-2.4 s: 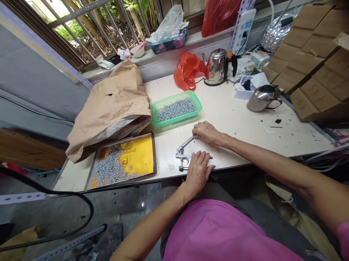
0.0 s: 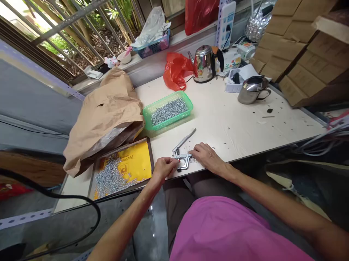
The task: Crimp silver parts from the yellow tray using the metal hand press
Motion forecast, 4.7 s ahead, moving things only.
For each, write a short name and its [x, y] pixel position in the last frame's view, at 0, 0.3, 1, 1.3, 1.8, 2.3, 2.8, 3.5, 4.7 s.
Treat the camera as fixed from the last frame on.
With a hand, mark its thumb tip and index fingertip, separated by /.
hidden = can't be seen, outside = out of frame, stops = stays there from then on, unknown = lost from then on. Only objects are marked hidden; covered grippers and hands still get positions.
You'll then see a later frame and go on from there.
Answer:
metal hand press: [183, 156] [183, 157] [183, 156] [183, 158] [183, 157] [183, 157] [188, 149] [193, 152] [182, 157]
right hand: [194, 155]/[190, 154] [195, 154]/[190, 154] [196, 154]/[192, 155] [195, 157]/[192, 155] [194, 157]/[183, 140] [196, 157]/[189, 144] [195, 154]/[191, 145] [199, 153]/[199, 151] unknown

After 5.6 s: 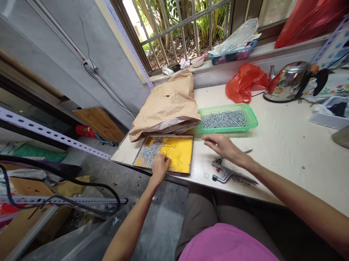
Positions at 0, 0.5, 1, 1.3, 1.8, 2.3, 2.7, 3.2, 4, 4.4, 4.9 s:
metal hand press: [226, 170] [226, 170] [226, 170] [226, 170] [226, 165] [227, 164] [227, 165] [226, 165] [228, 166] [238, 164] [236, 162]
small silver part: hidden [172, 156] [173, 159] [175, 155] [214, 165] [217, 166] [217, 168] [217, 170] hidden hidden hidden
left hand: [169, 160]/[169, 161] [177, 158]/[174, 159] [175, 159]/[172, 161] [177, 155]/[174, 156] [218, 166]/[213, 169] [221, 167]/[214, 169] [221, 171]/[214, 171] [222, 172]/[214, 173] [225, 169]/[222, 165] [236, 171]/[238, 156] [236, 165]/[235, 158]
right hand: [204, 142]/[200, 139] [174, 155]/[173, 157] [175, 155]/[172, 157] [180, 155]/[176, 156] [238, 173]/[235, 171] [239, 171]/[239, 173] [240, 170]/[238, 172] [239, 177]/[234, 150] [239, 174]/[240, 163] [244, 174]/[245, 163] [241, 164]/[242, 159]

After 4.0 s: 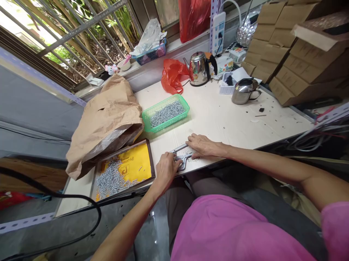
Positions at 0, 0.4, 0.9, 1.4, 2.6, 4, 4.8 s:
metal hand press: [182, 156] [189, 150] [188, 149] [177, 156] stops
left hand: [181, 160]/[178, 157] [190, 157]/[187, 144] [188, 151]/[186, 146] [203, 163]/[201, 153] [140, 171]/[143, 170] [178, 164]/[173, 168] [176, 165]/[173, 170]
right hand: [193, 158]/[191, 148] [195, 155]/[193, 146] [191, 149]/[192, 144] [185, 136]/[185, 135] [169, 128]/[164, 124] [190, 157]/[187, 151] [191, 155]/[183, 144]

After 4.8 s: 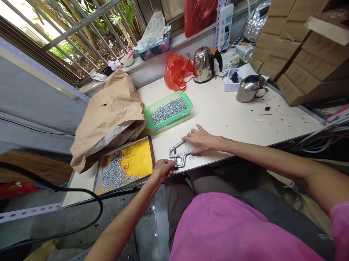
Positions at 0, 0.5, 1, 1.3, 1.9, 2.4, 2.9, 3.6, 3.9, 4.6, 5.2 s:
metal hand press: [180, 153] [188, 149] [189, 147] [179, 147] [179, 153] [180, 158] [180, 158] [178, 157] [179, 155] [181, 152] [182, 153]
left hand: [177, 162]/[174, 167] [188, 154]/[187, 142] [190, 148]/[187, 146] [193, 154]/[192, 145] [203, 164]/[202, 156] [158, 163]/[154, 152] [124, 165]/[124, 159] [137, 154]/[139, 155] unknown
right hand: [192, 153]/[184, 141] [195, 155]/[189, 140] [192, 146]/[194, 146] [192, 142]/[191, 138] [172, 162]/[176, 162] [160, 121]/[161, 123] [170, 128]/[167, 120] [181, 148]/[178, 143] [190, 155]/[188, 153] [192, 149]/[194, 150] [192, 149]/[194, 150]

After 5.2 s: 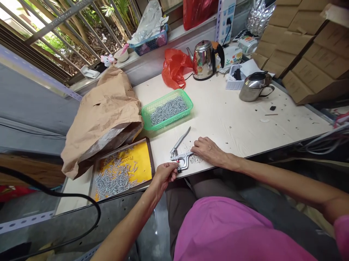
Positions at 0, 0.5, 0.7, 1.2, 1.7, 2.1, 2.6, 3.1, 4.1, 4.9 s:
metal hand press: [182, 156] [183, 156] [183, 156] [183, 156] [190, 149] [189, 147] [178, 155] [178, 162] [181, 156] [182, 156]
left hand: [181, 163]/[177, 167] [182, 166]/[180, 169] [183, 166]/[180, 169] [182, 166]/[179, 171] [193, 154]/[190, 141] [190, 149]/[190, 147] [206, 163]/[205, 153] [133, 170]/[137, 166] [178, 160]/[175, 167] [182, 163]/[177, 170]
right hand: [193, 152]/[195, 153] [195, 158]/[191, 149] [197, 160]/[183, 139] [195, 155]/[189, 140] [197, 153]/[193, 143] [193, 147]/[194, 144] [185, 139]/[185, 140] [163, 148]/[163, 150] [197, 154]/[194, 156] [194, 158]/[185, 140]

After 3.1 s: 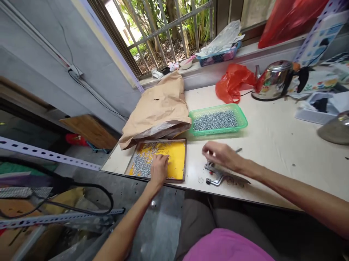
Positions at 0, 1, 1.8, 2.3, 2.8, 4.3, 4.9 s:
metal hand press: [218, 172] [222, 168] [222, 169] [224, 169] [234, 165] [220, 174] [218, 170]
left hand: [169, 159]/[172, 158] [215, 170]/[208, 175] [219, 176]/[209, 180] [217, 173]/[215, 170] [229, 170]/[229, 164] [168, 161]/[169, 162] [177, 158]/[178, 159]
right hand: [206, 152]/[205, 154] [238, 174]/[233, 174] [233, 177]/[227, 154] [234, 174]/[229, 160] [235, 169]/[235, 165] [207, 137]/[204, 138] [232, 175]/[230, 174]

